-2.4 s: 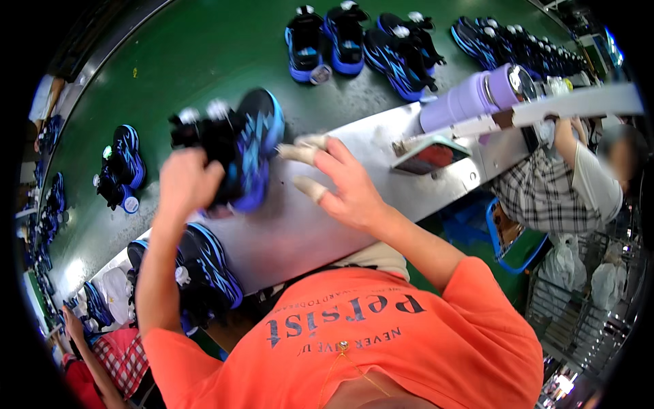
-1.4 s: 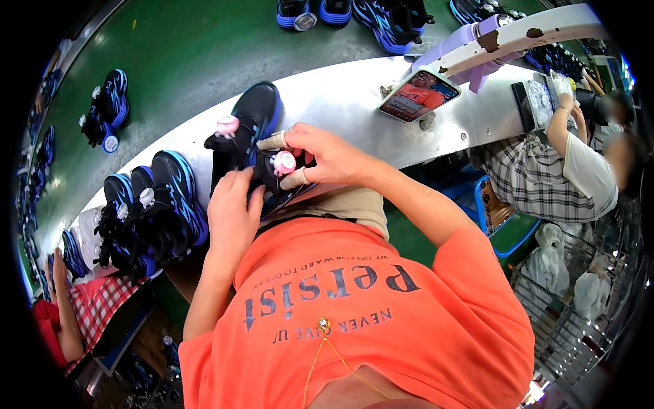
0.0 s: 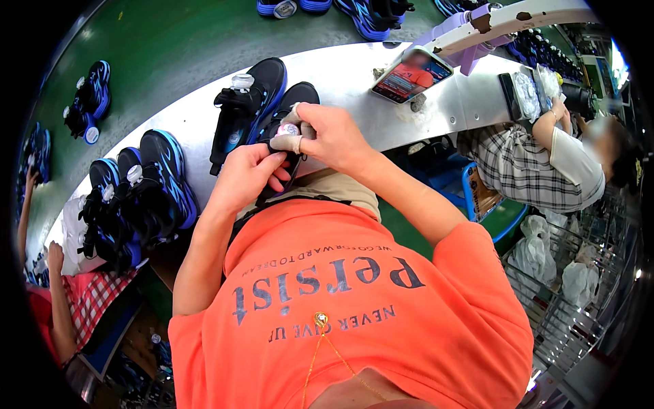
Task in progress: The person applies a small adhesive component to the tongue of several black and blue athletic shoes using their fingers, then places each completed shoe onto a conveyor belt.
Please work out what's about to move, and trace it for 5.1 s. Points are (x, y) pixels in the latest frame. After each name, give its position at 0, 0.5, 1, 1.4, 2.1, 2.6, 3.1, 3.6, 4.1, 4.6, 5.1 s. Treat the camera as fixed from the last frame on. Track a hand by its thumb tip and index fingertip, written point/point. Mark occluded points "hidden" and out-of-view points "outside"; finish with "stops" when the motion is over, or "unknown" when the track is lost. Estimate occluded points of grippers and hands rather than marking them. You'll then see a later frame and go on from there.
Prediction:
black and blue shoe (left foot, first pair): (245, 115) (245, 115) (235, 142) (240, 142) (241, 139) (245, 138) (253, 142) (253, 142) (253, 142) (259, 152) (266, 171)
black and blue shoe (right foot, first pair): (286, 138) (284, 151) (284, 151) (284, 151) (284, 151) (286, 158) (300, 142) (305, 138) (304, 140) (306, 158) (306, 158)
left hand: (281, 156)/(284, 166) (203, 129)/(204, 120) (210, 142)/(209, 138) (225, 151)/(227, 162) (237, 161)/(237, 166) (245, 144)/(240, 131) (300, 174)/(300, 181) (299, 162)/(305, 164) (306, 167)/(313, 168) (268, 153)/(268, 139) (266, 173)/(268, 146)
right hand: (285, 144)/(286, 124) (278, 72)/(253, 58) (237, 146)/(213, 118) (249, 150)/(226, 130) (235, 148)/(235, 128) (303, 162)/(291, 142) (310, 158)/(297, 136) (309, 153)/(302, 124) (311, 161)/(299, 135) (260, 96)/(258, 79) (245, 130)/(235, 112)

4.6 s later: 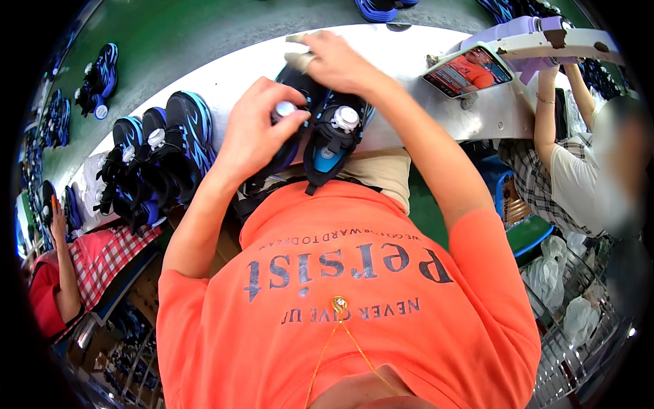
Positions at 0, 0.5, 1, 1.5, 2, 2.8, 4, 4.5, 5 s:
black and blue shoe (left foot, first pair): (288, 118) (291, 138) (295, 134) (293, 126) (288, 114) (284, 121) (297, 115) (220, 74) (135, 35)
black and blue shoe (right foot, first pair): (337, 133) (337, 133) (337, 133) (337, 133) (337, 133) (337, 133) (354, 118) (288, 74) (172, 16)
black and blue shoe (left foot, third pair): (375, 9) (375, 9) (375, 9) (375, 9) (375, 9) (375, 9) (375, 9) outside outside
left hand: (298, 119)/(300, 105) (293, 140)/(298, 112) (301, 145)/(304, 112) (278, 156)/(292, 167) (295, 144)/(310, 149) (293, 144)/(308, 145) (339, 201)/(347, 167) (287, 130)/(273, 114) (182, 35)/(175, 30)
right hand: (295, 61)/(294, 44) (274, 94)/(266, 75) (278, 96)/(273, 76) (289, 77)/(278, 65) (300, 134)/(284, 118) (299, 132)/(303, 112) (342, 43)/(351, 11) outside (238, 13)/outside

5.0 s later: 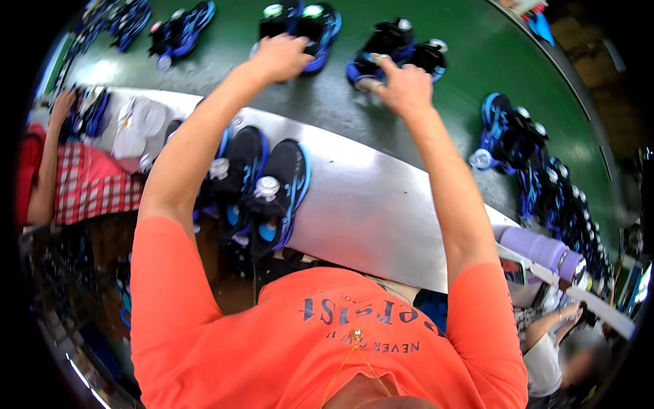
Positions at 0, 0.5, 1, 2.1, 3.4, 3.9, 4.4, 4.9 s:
black and blue shoe (left foot, first pair): (278, 26) (261, 70) stops
black and blue shoe (right foot, first pair): (317, 36) (303, 67) stops
black and blue shoe (left foot, second pair): (380, 53) (386, 138) (349, 219) stops
black and blue shoe (right foot, second pair): (421, 63) (428, 146) (393, 237) (395, 262) (402, 256) (402, 262) (398, 266) (397, 265)
left hand: (309, 61)/(305, 49) (310, 196)/(310, 175) (329, 218)/(331, 185) (368, 240)/(369, 232) (382, 268)/(372, 271) (382, 275)/(376, 279) (382, 266)/(378, 269) (385, 273)/(383, 277)
right hand: (367, 84)/(381, 61) (398, 172)/(410, 150) (340, 271)/(345, 252) (395, 268)/(391, 230) (394, 262)/(404, 243) (398, 271)/(403, 247) (394, 263)/(397, 239) (393, 267)/(401, 243)

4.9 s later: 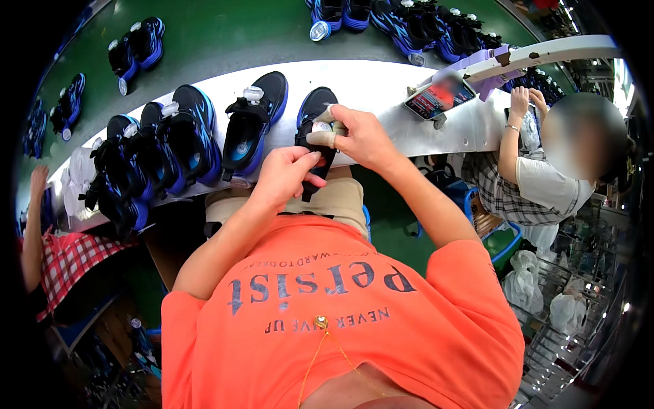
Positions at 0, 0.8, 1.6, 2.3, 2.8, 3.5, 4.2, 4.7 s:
right hand: (322, 145)/(317, 122) (340, 135)/(336, 120) (425, 106)/(426, 108) (377, 140)/(366, 123) (336, 149)/(319, 129) (329, 151)/(324, 129) (317, 147)/(315, 134) (328, 147)/(323, 132)

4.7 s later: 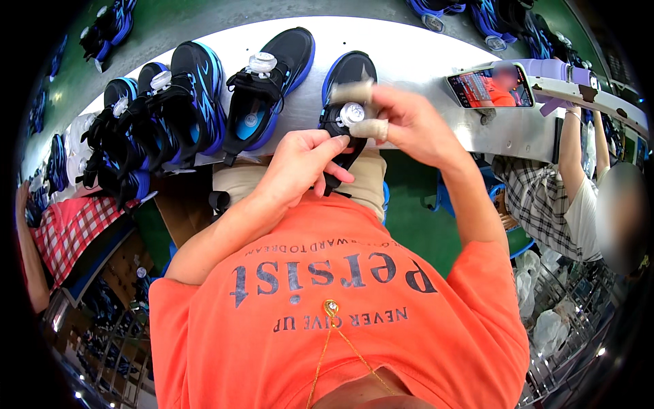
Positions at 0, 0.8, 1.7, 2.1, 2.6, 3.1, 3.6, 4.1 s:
black and blue shoe (left foot, second pair): (266, 90) (279, 98) (277, 91) (279, 103) (275, 109) (273, 112) stops
black and blue shoe (right foot, second pair): (347, 110) (373, 75) (373, 61) stops
left hand: (344, 137)/(351, 152) (253, 111)/(253, 99) (267, 119)/(265, 120) (274, 133)/(278, 141) (268, 133)/(283, 139) (276, 144)/(289, 144) (277, 139)/(290, 145) (277, 148)/(292, 153)
right hand: (353, 130)/(350, 107) (383, 97)/(341, 52) (279, 101)/(268, 82) (277, 121)/(270, 95) (289, 108)/(276, 85) (280, 133)/(263, 106) (282, 129)/(273, 102) (279, 134)/(265, 111)

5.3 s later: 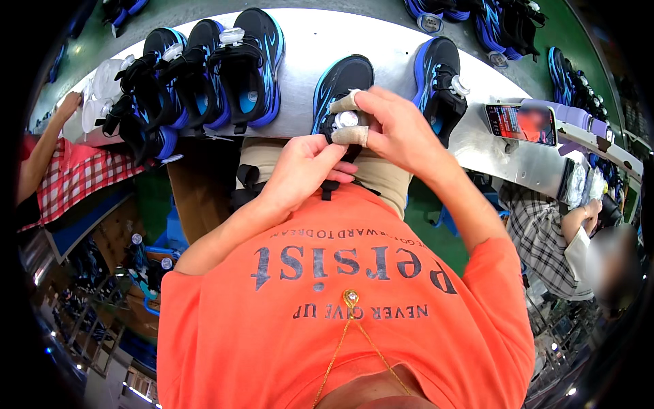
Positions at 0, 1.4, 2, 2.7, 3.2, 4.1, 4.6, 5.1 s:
black and blue shoe (left foot, second pair): (341, 115) (342, 124) (359, 127) outside outside stops
black and blue shoe (right foot, second pair): (440, 87) (440, 87) (440, 87) outside outside outside stops
black and blue shoe (right foot, third pair): outside outside outside outside outside outside (367, 106) (372, 114)
pair of black and blue shoes: (439, 9) (439, 9) (439, 9) outside outside outside outside hidden
left hand: (342, 142)/(350, 149) (309, 148)/(313, 136) (339, 200)/(358, 164) outside outside (294, 112)/(309, 88) (351, 102)/(349, 92) (368, 126)/(357, 136)
right hand: (345, 135)/(341, 107) (390, 110)/(384, 78) (496, 105)/(489, 92) (419, 0)/outside outside (393, 130)/(379, 109) (378, 123)/(370, 68) (385, 129)/(385, 107)

